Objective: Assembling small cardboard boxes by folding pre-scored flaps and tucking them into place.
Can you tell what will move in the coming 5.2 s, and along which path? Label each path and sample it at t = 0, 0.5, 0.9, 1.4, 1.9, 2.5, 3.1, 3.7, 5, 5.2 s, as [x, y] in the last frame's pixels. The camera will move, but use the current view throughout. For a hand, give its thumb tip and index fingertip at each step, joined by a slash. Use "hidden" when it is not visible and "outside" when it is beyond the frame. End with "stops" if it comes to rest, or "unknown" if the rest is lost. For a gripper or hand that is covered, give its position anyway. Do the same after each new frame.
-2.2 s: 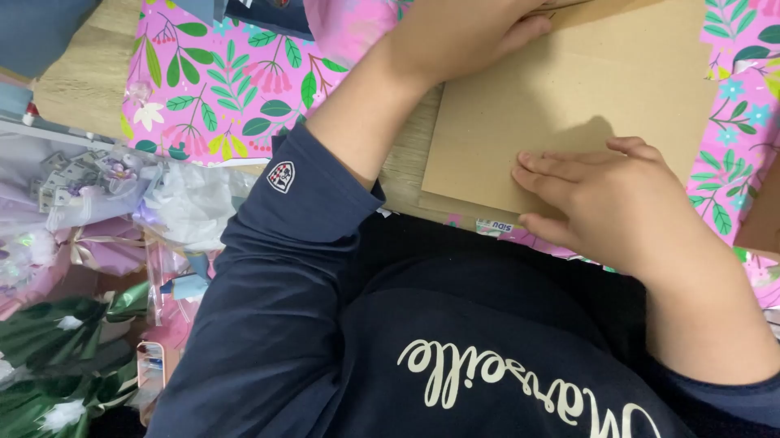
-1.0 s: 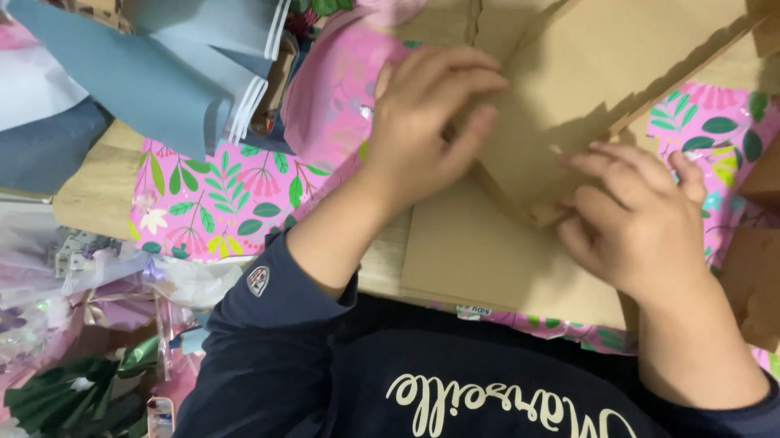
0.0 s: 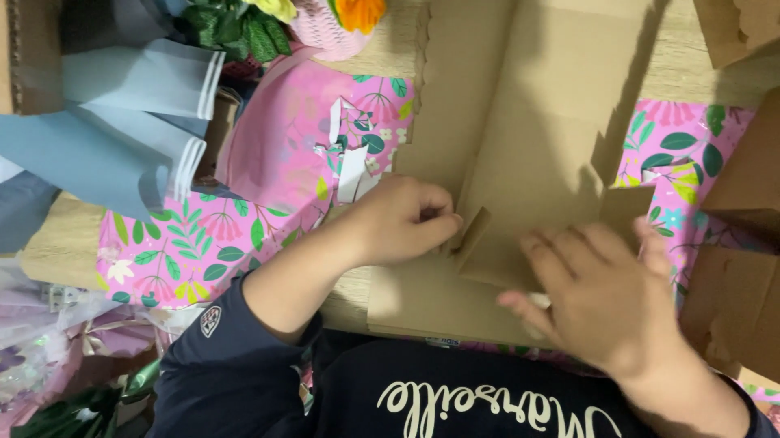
scalloped kraft cardboard box: [548, 140] [558, 136] [547, 114] [500, 131] [497, 130] [498, 129] [502, 131] [523, 129] [544, 148] [545, 154]
left hand: [453, 219]/[434, 241] [475, 211]/[457, 237] [477, 211]/[461, 220] [463, 237]/[456, 238] [457, 242]/[464, 246] [472, 262]/[473, 251] [472, 274]/[469, 262] [471, 272]/[461, 256] [455, 243]/[477, 242] [450, 254]/[469, 254]
right hand: [504, 291]/[531, 235] [528, 256]/[551, 258] [506, 222]/[528, 238] [524, 227]/[554, 266] [510, 242]/[539, 265] [504, 255]/[529, 267] [529, 263]/[512, 261] [516, 259]/[504, 272] [482, 252]/[479, 254] [488, 259]/[476, 260]

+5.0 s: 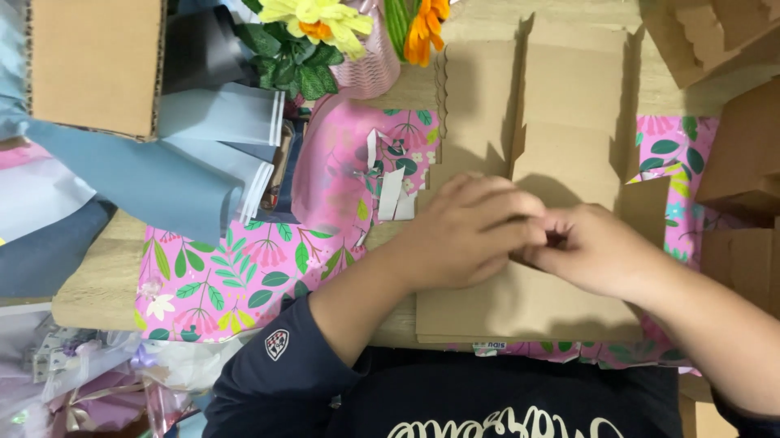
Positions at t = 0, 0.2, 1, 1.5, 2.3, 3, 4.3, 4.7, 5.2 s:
scalloped kraft cardboard box: [573, 152] [574, 157] [565, 160] [560, 160] [553, 176] [552, 183] [543, 196] [544, 212] [555, 204]
left hand: [508, 239]/[531, 234] [501, 251]/[522, 247] [539, 261]/[539, 274] [545, 264]/[549, 268] [493, 200]/[480, 189] [623, 180]/[586, 182] [621, 259]/[598, 243] [620, 259]/[598, 249] [629, 259]/[609, 239]
right hand: [522, 253]/[519, 256] [529, 258]/[518, 260] [554, 282]/[555, 292] [560, 294]/[566, 279] [629, 231]/[645, 193] [601, 227]/[595, 259] [623, 242]/[614, 245] [633, 244]/[622, 249] [630, 248]/[623, 259]

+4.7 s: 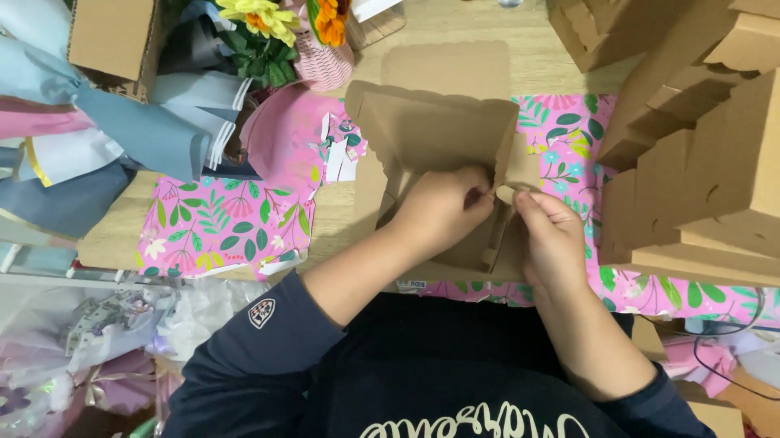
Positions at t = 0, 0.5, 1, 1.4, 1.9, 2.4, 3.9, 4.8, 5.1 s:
scalloped kraft cardboard box: [439, 164] [444, 155] [444, 154] [444, 148] [454, 142] [450, 134] [452, 146] [455, 150] [469, 152]
left hand: [491, 195]/[483, 192] [496, 193]/[489, 184] [496, 197]/[489, 187] [494, 201]/[493, 187] [491, 201]/[492, 185] [485, 201]/[488, 185] [473, 225]/[464, 220] [476, 237]/[472, 216] [409, 136]/[398, 136]
right hand: [520, 194]/[511, 198] [516, 196]/[509, 204] [514, 196]/[509, 204] [520, 202]/[509, 208] [517, 210]/[515, 208] [505, 204]/[505, 201] [491, 214]/[497, 216] [493, 210]/[498, 206] [485, 215]/[500, 204]

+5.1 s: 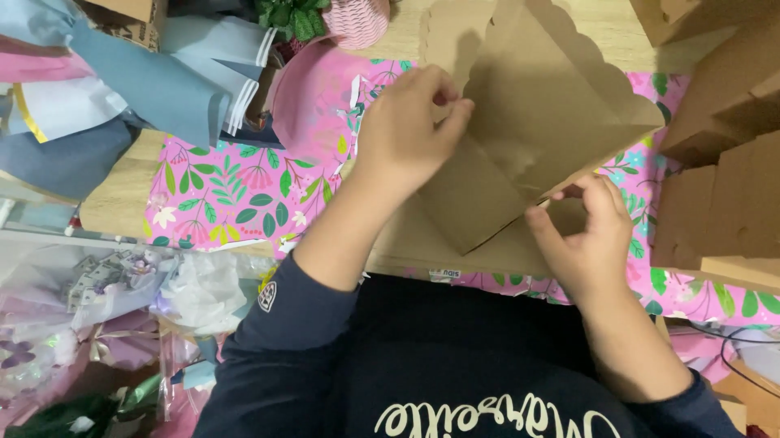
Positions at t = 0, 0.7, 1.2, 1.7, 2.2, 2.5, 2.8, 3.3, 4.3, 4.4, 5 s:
scalloped kraft cardboard box: [530, 134] [561, 153] [551, 154] [552, 151] [557, 146] [548, 136] [503, 139] [512, 146] [477, 142] [477, 144] [473, 156]
left hand: [465, 111]/[450, 110] [439, 149]/[494, 120] [433, 156]/[464, 146] [455, 165]/[480, 131] [455, 162]/[453, 155] [437, 179]/[439, 151] [434, 210]/[417, 180] [461, 228]/[454, 199] [441, 191]/[426, 201] [441, 201]/[426, 208] [425, 215]/[413, 214]
right hand: [536, 205]/[555, 195] [578, 196]/[636, 146] [569, 196]/[621, 163] [545, 201]/[599, 161] [550, 189]/[593, 152] [554, 150]/[586, 113] [567, 143]/[659, 101] [581, 193]/[594, 115] [543, 247]/[535, 231] [556, 239]/[552, 236] [586, 228]/[578, 229]

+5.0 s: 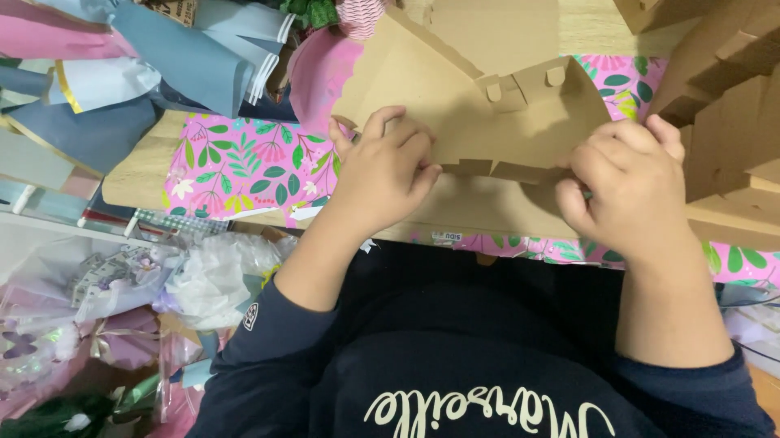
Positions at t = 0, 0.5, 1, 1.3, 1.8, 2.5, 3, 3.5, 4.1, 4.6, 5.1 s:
scalloped kraft cardboard box: [475, 109] [475, 111] [463, 128] [469, 144] [462, 162] [462, 161] [457, 154] [462, 144] [457, 126] [462, 98] [477, 86]
left hand: [432, 167]/[421, 167] [452, 179]/[450, 179] [483, 192]/[480, 185] [486, 196]/[508, 161] [507, 194]/[504, 167] [498, 177]/[492, 162] [500, 169]/[498, 160] [487, 192]/[499, 161] [482, 155]/[485, 135] [489, 118]/[490, 103] [505, 107]/[507, 89]
right hand: [579, 173]/[572, 175] [518, 169]/[521, 175] [504, 193]/[528, 170] [522, 176]/[533, 176] [527, 181]/[531, 175] [535, 183]/[538, 183] [513, 190]/[519, 191] [529, 174]/[535, 176] [516, 159]/[525, 164] [527, 119]/[537, 113] [539, 111]/[549, 101]

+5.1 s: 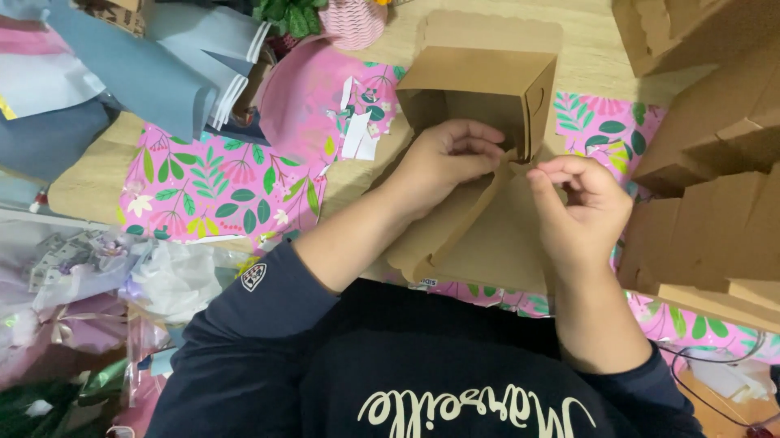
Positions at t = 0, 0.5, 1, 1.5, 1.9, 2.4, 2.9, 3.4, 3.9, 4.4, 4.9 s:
scalloped kraft cardboard box: [469, 134] [480, 127] [474, 118] [487, 120] [486, 116] [483, 110] [479, 112] [474, 116] [473, 114] [480, 112] [484, 111]
left hand: [497, 162]/[501, 140] [506, 160]/[510, 138] [508, 156]/[510, 137] [518, 155]/[513, 145] [523, 148]/[519, 142] [517, 150]/[517, 144] [517, 154]/[512, 135] [516, 153]/[513, 135] [496, 137]/[515, 134] [509, 152]/[527, 144] [516, 160]/[520, 138]
right hand: [532, 170]/[543, 163] [542, 163]/[550, 157] [538, 172]/[545, 164] [540, 175]/[546, 170] [547, 170]/[551, 166] [544, 169]/[547, 164] [540, 168]/[543, 164] [534, 168]/[540, 166] [536, 171]/[540, 163] [534, 173]/[534, 165] [526, 170]/[589, 129]

